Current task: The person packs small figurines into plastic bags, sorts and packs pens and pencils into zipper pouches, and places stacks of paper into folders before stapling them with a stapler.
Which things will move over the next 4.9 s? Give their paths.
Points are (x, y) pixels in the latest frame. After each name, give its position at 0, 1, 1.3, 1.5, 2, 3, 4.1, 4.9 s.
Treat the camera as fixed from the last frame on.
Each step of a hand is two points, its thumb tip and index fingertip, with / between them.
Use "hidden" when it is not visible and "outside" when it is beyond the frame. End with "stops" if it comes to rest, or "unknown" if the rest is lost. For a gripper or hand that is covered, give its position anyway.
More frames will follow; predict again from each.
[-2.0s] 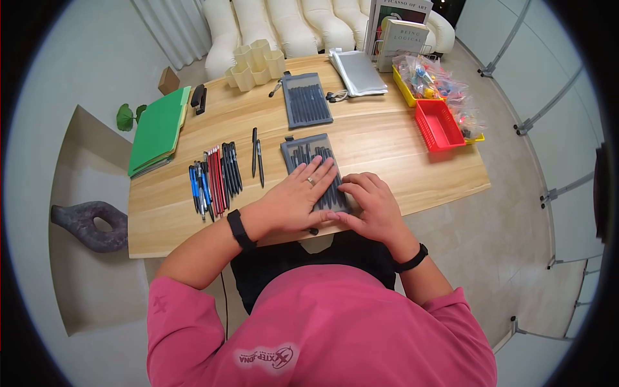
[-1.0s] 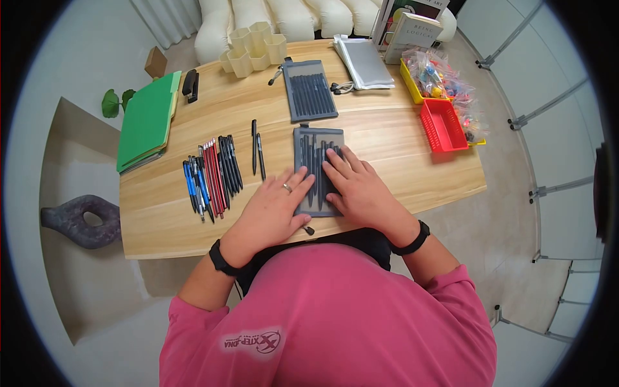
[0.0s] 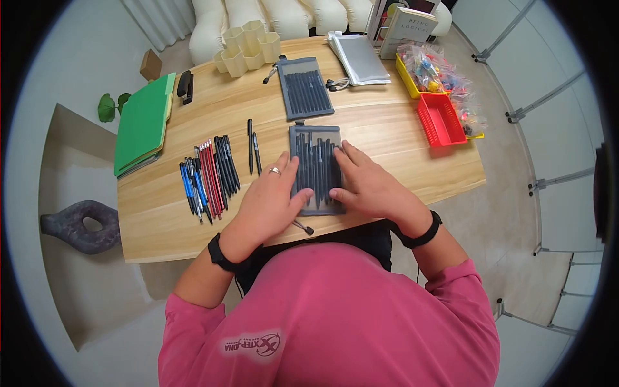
left hand: (307, 197)/(298, 163) (300, 188)/(304, 159) (288, 183)/(288, 166) (291, 182)/(291, 174) (296, 181)/(294, 177) (289, 169)/(285, 164) (300, 211)/(295, 211) (286, 157)/(280, 160)
right hand: (334, 195)/(338, 151) (339, 201)/(337, 162) (340, 201)/(337, 161) (336, 203)/(323, 166) (330, 210)/(312, 179) unknown

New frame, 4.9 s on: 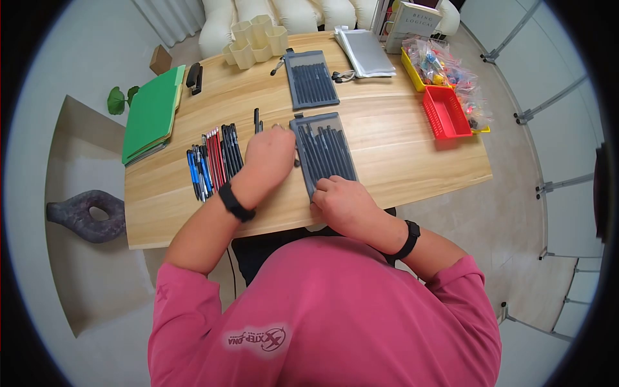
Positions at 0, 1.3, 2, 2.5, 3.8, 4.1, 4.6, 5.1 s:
gray mesh zipper pouch of pens: (325, 157) (335, 146) (333, 129) (330, 132) (330, 145) (331, 138) stops
left hand: (290, 144)/(285, 147) (334, 147)/(334, 135) (332, 141)/(333, 124) (329, 141)/(330, 132) (324, 147)/(324, 146) (323, 155)/(323, 138) (325, 158)/(326, 143) (323, 161)/(325, 146)
right hand: (324, 207)/(326, 205) (352, 146)/(354, 137) (350, 144)/(343, 127) (343, 147)/(338, 132) (340, 157)/(336, 149) (339, 159)/(333, 145) stops

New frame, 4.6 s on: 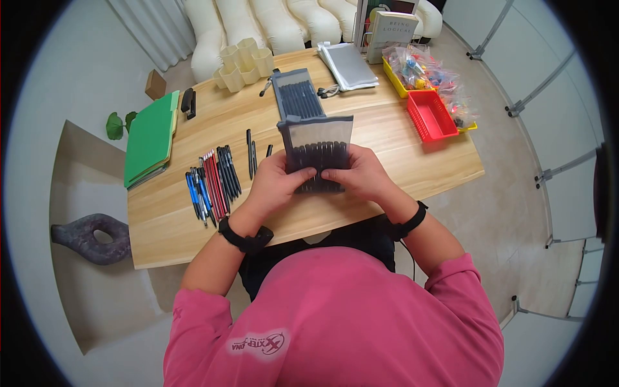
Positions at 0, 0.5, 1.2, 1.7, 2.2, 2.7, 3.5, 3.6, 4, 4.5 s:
gray mesh zipper pouch of pens: (318, 154) (319, 153) (304, 126) (295, 89) (295, 95) (296, 94) (290, 95) stops
white mesh zipper pouch: (348, 66) (348, 66) (348, 66) (348, 66) (348, 66) (348, 66) (344, 61) (344, 60) (345, 64) (317, 42)
left hand: (313, 171)/(314, 156) (312, 174)/(313, 160) (297, 135)/(300, 132) (289, 94)/(287, 95) (286, 104)/(278, 100) (286, 103)/(271, 100) (263, 114)/(259, 118) (252, 127)/(251, 130) (191, 160)/(192, 158) (235, 169)/(222, 176)
right hand: (325, 175)/(319, 158) (324, 173)/(320, 158) (318, 133)/(318, 129) (304, 87)/(313, 85) (304, 96)/(317, 92) (304, 97)/(320, 89) (340, 77)/(352, 73) (338, 83)/(350, 81) (347, 85)/(350, 88) (347, 62)/(348, 64)

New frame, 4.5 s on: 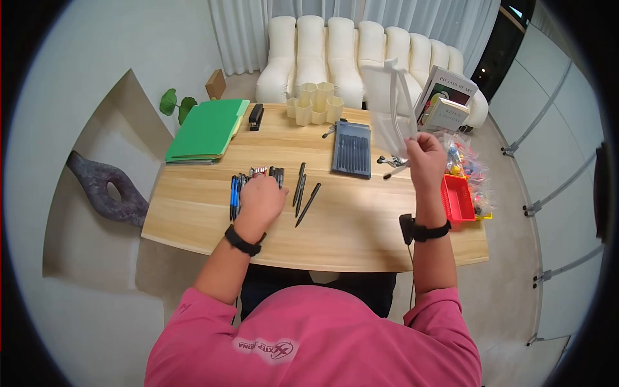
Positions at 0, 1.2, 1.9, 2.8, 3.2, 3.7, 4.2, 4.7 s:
white mesh zipper pouch: (389, 111) (383, 138) (380, 139) (378, 139) (375, 141) (374, 142) (377, 142) (397, 143)
bunch of black pens: (276, 180) (304, 175) (293, 159) (305, 163) (308, 161) (308, 173) (326, 171) (339, 184)
left hand: (286, 191)/(271, 192) (312, 184)/(300, 176) (308, 159)/(305, 153) (317, 160)/(311, 149) (322, 165)/(319, 157) (318, 165)/(313, 152) (343, 173)/(340, 163) (338, 184)/(341, 182)
right hand: (410, 137)/(409, 139) (393, 164)/(394, 162) (393, 163)/(393, 164) (391, 165)/(392, 164) (388, 165)/(390, 165) (387, 166)/(388, 166) (389, 164)/(391, 165) (402, 162)/(403, 164)

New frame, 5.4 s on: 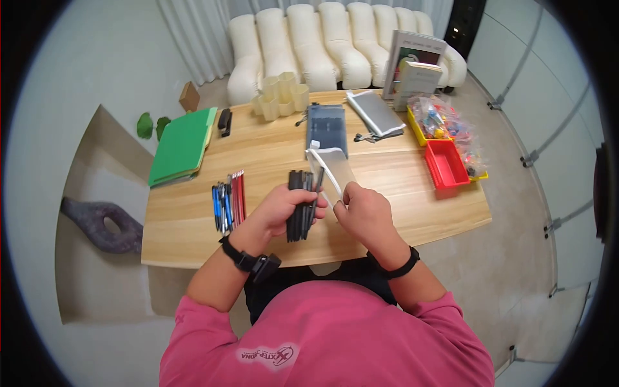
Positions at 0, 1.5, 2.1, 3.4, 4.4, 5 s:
white mesh zipper pouch: (334, 176) (308, 204) (315, 214) (328, 192) (326, 201) (325, 203)
bunch of black pens: (301, 205) (303, 223) (309, 227) (333, 192) (333, 203) (328, 204)
left hand: (311, 191)/(316, 188) (317, 217)/(324, 213) (320, 221)/(327, 220) (326, 187)/(338, 178) (319, 195)/(319, 194) (298, 235)/(308, 223)
right hand: (343, 203)/(351, 204) (310, 221)/(311, 215) (328, 197)/(334, 206) (327, 206)/(327, 184) (336, 213)/(354, 205) (326, 239)/(332, 203)

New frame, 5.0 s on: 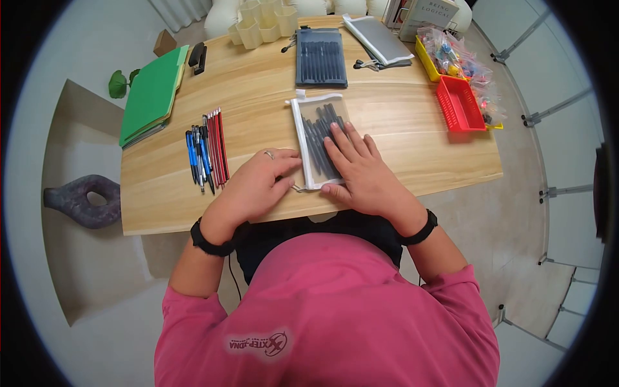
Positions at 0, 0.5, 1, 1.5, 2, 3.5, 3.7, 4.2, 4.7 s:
white mesh zipper pouch: (323, 140) (324, 142) (323, 142) (313, 151) (314, 147) (327, 128) (321, 128) (317, 120) (320, 122)
bunch of black pens: (326, 142) (326, 142) (326, 141) (316, 151) (317, 147) (324, 138) (320, 138) (317, 129) (322, 131)
left hand: (290, 182)/(302, 166) (292, 192)/(288, 187) (282, 157)/(279, 155) (242, 96)/(240, 95) (308, 153)/(280, 154) (316, 144)/(316, 127) (313, 146)/(314, 129) (310, 139)/(311, 129) (321, 144)/(324, 130)
right hand: (326, 186)/(332, 140) (316, 198)/(315, 180) (319, 190)/(319, 187) (327, 202)/(327, 199) (337, 156)/(348, 145) (327, 149)/(320, 134) (326, 149)/(320, 132) (328, 144)/(323, 128) (333, 143)/(327, 127)

